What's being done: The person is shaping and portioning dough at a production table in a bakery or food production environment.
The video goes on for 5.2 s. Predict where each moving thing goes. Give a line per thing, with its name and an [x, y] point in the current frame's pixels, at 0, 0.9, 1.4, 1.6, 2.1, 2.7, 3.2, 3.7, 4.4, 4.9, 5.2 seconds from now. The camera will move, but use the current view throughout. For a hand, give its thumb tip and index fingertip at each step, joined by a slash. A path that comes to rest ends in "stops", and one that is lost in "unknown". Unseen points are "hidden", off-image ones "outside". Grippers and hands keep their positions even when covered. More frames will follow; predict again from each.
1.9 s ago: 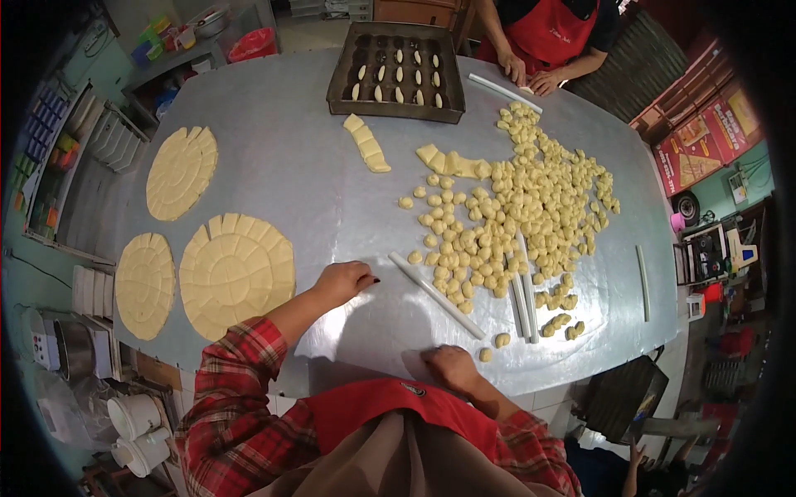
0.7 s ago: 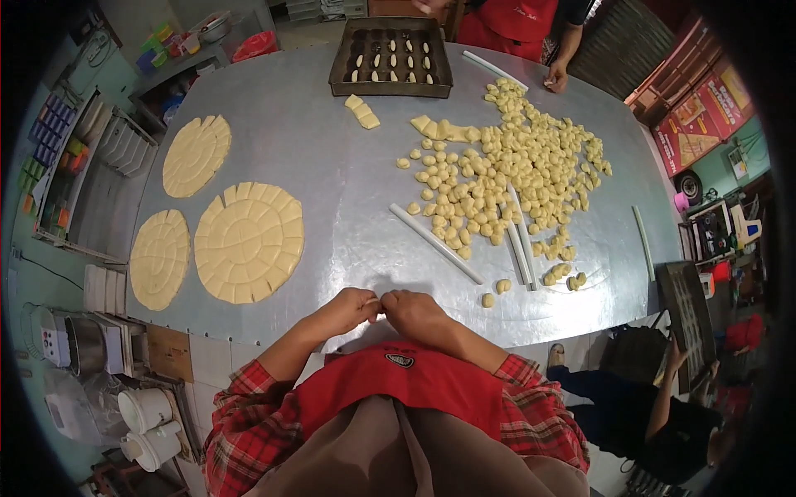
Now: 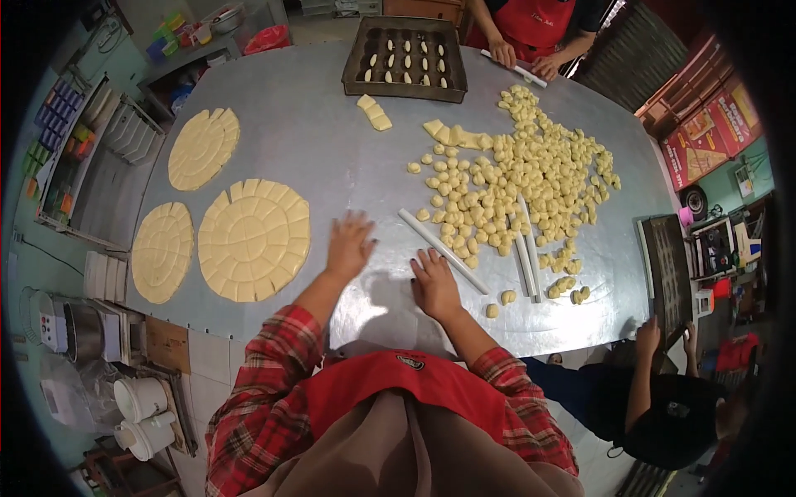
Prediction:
left hand: [372, 245]/[371, 223] [384, 127]/[374, 122] [388, 281]/[395, 281] [376, 306]/[377, 315] [374, 317]/[374, 289] [408, 277]/[408, 245] [367, 113]/[348, 106] [370, 131]/[369, 125] [392, 335]/[387, 344] [382, 327]/[378, 297] [365, 285]/[365, 263]
right hand: [417, 282]/[415, 260] [446, 325]/[442, 304] [398, 290]/[390, 259] [382, 317]/[376, 293] [404, 347]/[403, 318] [469, 293]/[468, 274] [451, 333]/[454, 312] [455, 327]/[454, 308] [400, 339]/[396, 328] [427, 345]/[423, 323] [430, 314]/[428, 292]

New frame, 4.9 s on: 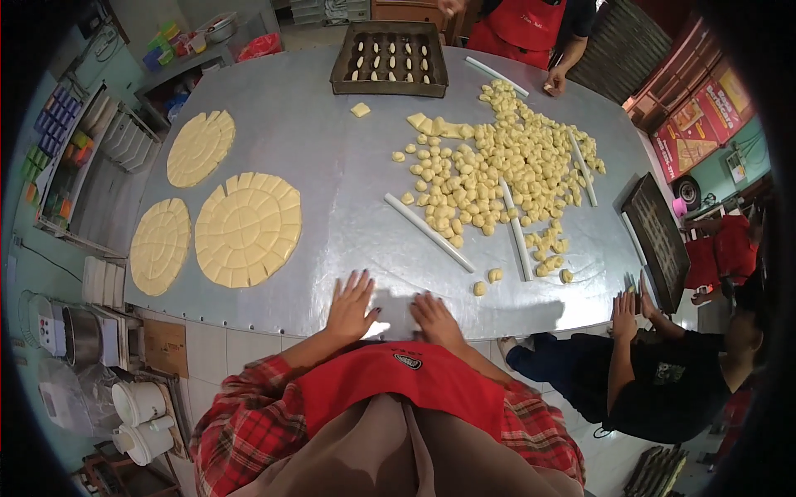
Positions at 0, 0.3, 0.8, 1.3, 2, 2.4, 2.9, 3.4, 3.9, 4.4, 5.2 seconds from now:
short scored dough strip: [361, 109] [361, 109] [361, 109] [356, 108] [369, 290] hidden hidden hidden hidden hidden hidden
small dough piece: hidden hidden hidden hidden hidden hidden hidden hidden [257, 276] [297, 324] [333, 292]
left hand: [374, 309]/[369, 278] [357, 267]/[356, 245] [411, 165]/[408, 143] [357, 117]/[350, 105] [374, 290]/[377, 292] [340, 301]/[342, 282] [376, 296]/[373, 274] [421, 266]/[403, 232] [265, 266]/[259, 278] [293, 327]/[297, 319] [343, 304]/[344, 287]
right hand: [419, 326]/[415, 304] [421, 293]/[418, 272] [478, 274]/[483, 248] [444, 321]/[444, 302] [382, 303]/[384, 292] [448, 322]/[442, 306] [416, 331]/[404, 309] [512, 259]/[517, 242] [431, 306]/[421, 295] [406, 300]/[393, 290] [435, 324]/[431, 313]

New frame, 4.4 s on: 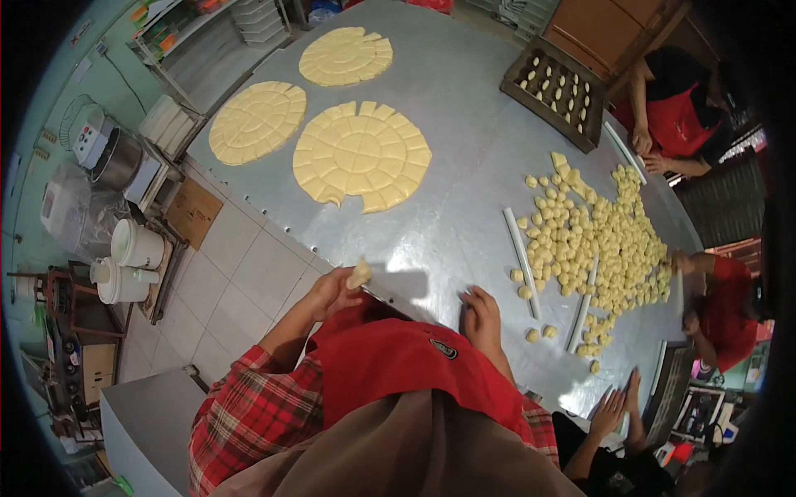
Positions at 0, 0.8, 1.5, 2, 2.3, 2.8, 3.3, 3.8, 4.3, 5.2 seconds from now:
long dough strip: [571, 175] [571, 175] [571, 175] [562, 187] [555, 175] [532, 154] [537, 171] [541, 175] [566, 158] [391, 248]
small dough piece: [359, 273] [410, 264] [459, 274] hidden hidden hidden hidden hidden hidden hidden
left hand: [354, 274]/[361, 268] [412, 280]/[421, 266] [452, 280]/[466, 272] [547, 163]/[542, 152] [541, 144]/[539, 136] [495, 113]/[496, 104] [490, 134]/[484, 123] [517, 144]/[510, 144] [539, 114]/[543, 123] [449, 266]/[462, 248]
right hand: [470, 310]/[466, 295] [481, 345]/[482, 333] [498, 341]/[497, 324] [525, 350]/[531, 335] [538, 325]/[544, 307] [565, 231]/[565, 221] [606, 207]/[606, 203] [584, 194]/[583, 187] [591, 167]/[591, 165] [468, 270]/[475, 260]

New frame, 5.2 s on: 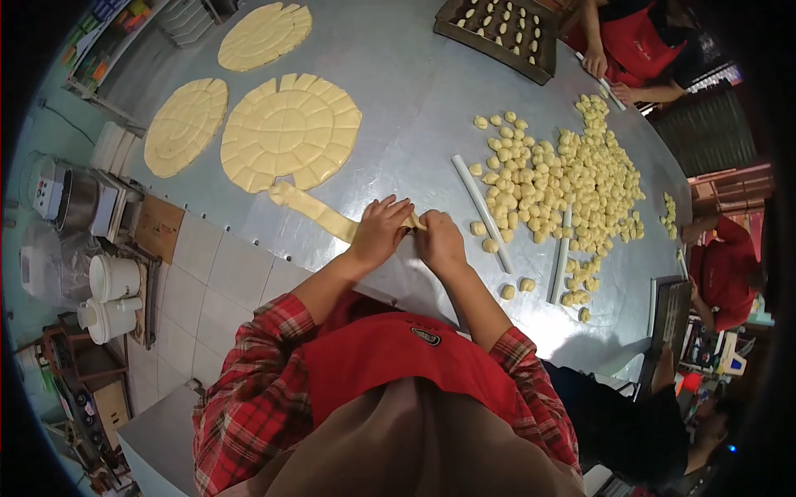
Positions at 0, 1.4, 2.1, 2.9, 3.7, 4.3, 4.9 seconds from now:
long dough strip: [336, 222] [337, 222] [337, 222] [316, 212] stops
left hand: [402, 230]/[411, 207] [422, 284]/[435, 268] [471, 259]/[494, 235] [388, 245]/[390, 211] [422, 279]/[424, 281] [420, 262]/[431, 246] [380, 212]/[396, 193]
right hand: [424, 230]/[430, 218] [455, 319]/[454, 299] [535, 248]/[542, 231] [497, 252]/[499, 240] [459, 321]/[459, 312] [467, 301]/[467, 280] [428, 245]/[430, 222]

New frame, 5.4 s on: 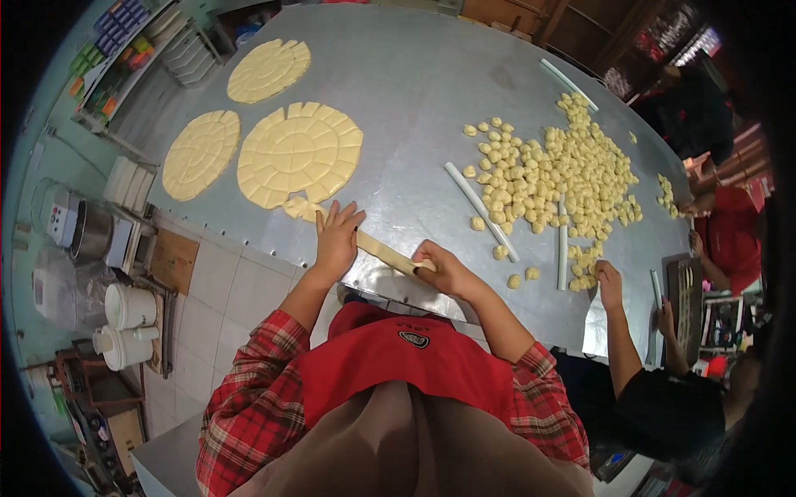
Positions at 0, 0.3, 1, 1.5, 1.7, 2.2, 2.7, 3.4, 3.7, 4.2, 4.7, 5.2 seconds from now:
long dough strip: [366, 242] [316, 216] [336, 223] [336, 223] [336, 223] [336, 223] [322, 211] [342, 229] [335, 222] [293, 203] [303, 210] [303, 210]
white rolling pin: [562, 244] [562, 244] [562, 244] [562, 244] [562, 244] [562, 244] [567, 238] [451, 189] [429, 190] stops
small dough piece: hidden [494, 281] [441, 286] hidden hidden hidden hidden hidden hidden hidden hidden hidden
left hand: [354, 230]/[363, 215] [383, 243]/[392, 221] [439, 285]/[437, 287] [445, 242]/[449, 219] [423, 268]/[430, 247] [440, 263]/[439, 240] [390, 241]/[405, 215] [338, 243]/[344, 222] [334, 236]/[342, 215] [342, 237]/[350, 211] [440, 276]/[444, 281] [401, 276]/[405, 273]
right hand: [415, 272]/[416, 264] [487, 282]/[491, 270] [449, 301]/[452, 295] [458, 267]/[461, 244] [463, 297]/[462, 275] [506, 292]/[504, 286] [561, 270]/[570, 260] [466, 236]/[470, 222] [368, 246]/[367, 226] [433, 272]/[429, 262] [443, 283]/[440, 252] [479, 306]/[478, 298]

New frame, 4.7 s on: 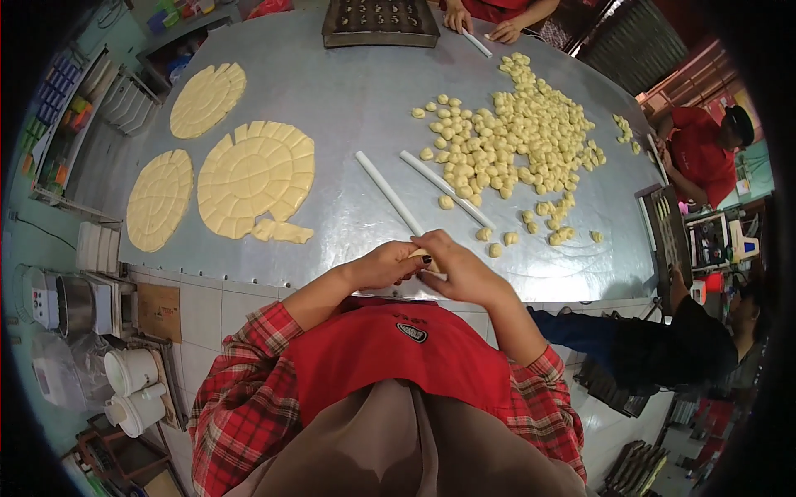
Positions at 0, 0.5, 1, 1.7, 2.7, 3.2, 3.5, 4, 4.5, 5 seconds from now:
small dough piece: hidden hidden hidden hidden [391, 238] [416, 258] hidden hidden hidden hidden
left hand: [422, 264]/[427, 268] [384, 272]/[387, 269] [367, 247]/[367, 226] [413, 228]/[417, 199] [387, 260]/[390, 249] [413, 261]/[415, 268] [361, 266]/[362, 243] [371, 265]/[380, 249] [393, 168]/[389, 143] [271, 246]/[258, 232]
right hand: [427, 270]/[417, 241] [467, 283]/[464, 276] [460, 276]/[454, 255] [510, 203]/[512, 184] [397, 244]/[388, 230] [428, 270]/[426, 262] [450, 280]/[444, 262] [453, 288]/[447, 273] [457, 223]/[452, 211] [310, 244]/[303, 239]

